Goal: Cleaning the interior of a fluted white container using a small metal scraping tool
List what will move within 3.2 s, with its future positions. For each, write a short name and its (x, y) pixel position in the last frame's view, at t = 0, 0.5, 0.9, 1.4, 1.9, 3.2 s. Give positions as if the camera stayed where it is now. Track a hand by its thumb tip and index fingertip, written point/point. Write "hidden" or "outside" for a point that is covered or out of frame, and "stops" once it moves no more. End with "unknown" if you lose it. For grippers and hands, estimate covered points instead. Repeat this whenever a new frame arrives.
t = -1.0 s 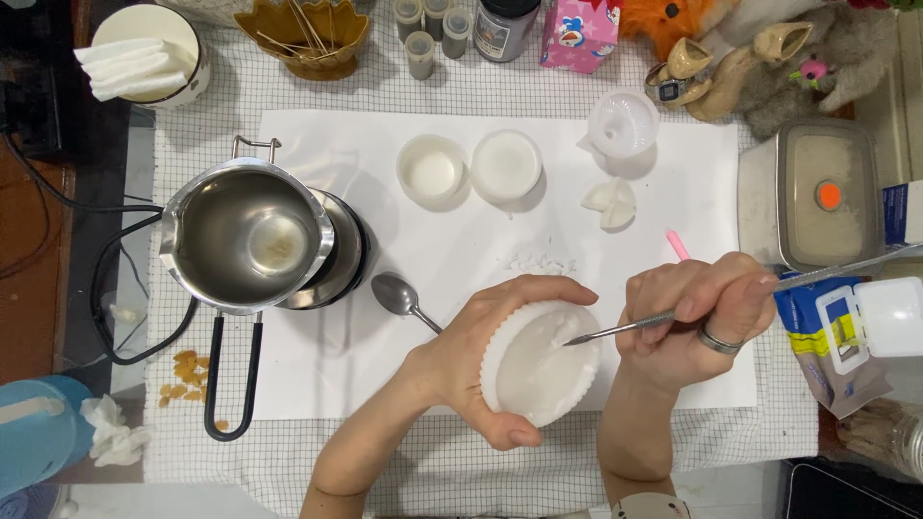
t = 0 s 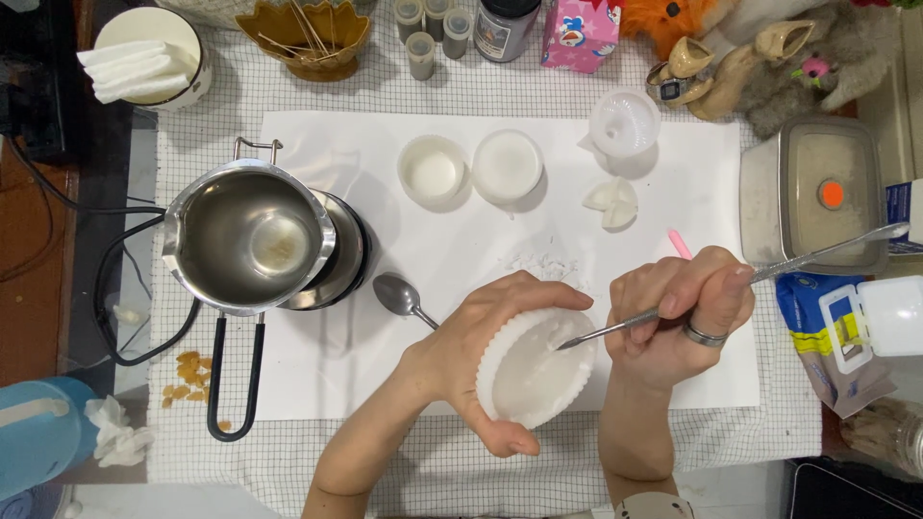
fluted white container: (537, 368) (533, 362) (529, 371) (524, 350) (527, 362) (525, 358)
long metal scraping tool: (733, 285) (718, 274) (717, 284) (710, 278) (705, 277) (694, 275)
left hand: (534, 453)/(574, 304) (559, 452)/(566, 304) (516, 447)/(571, 310) (548, 435)/(550, 286) (532, 447)/(563, 299) (502, 437)/(562, 298)
right hand: (744, 274)/(671, 306) (724, 258)/(659, 296) (721, 273)/(655, 310) (714, 264)/(647, 299) (704, 266)/(640, 306) (692, 263)/(633, 306)

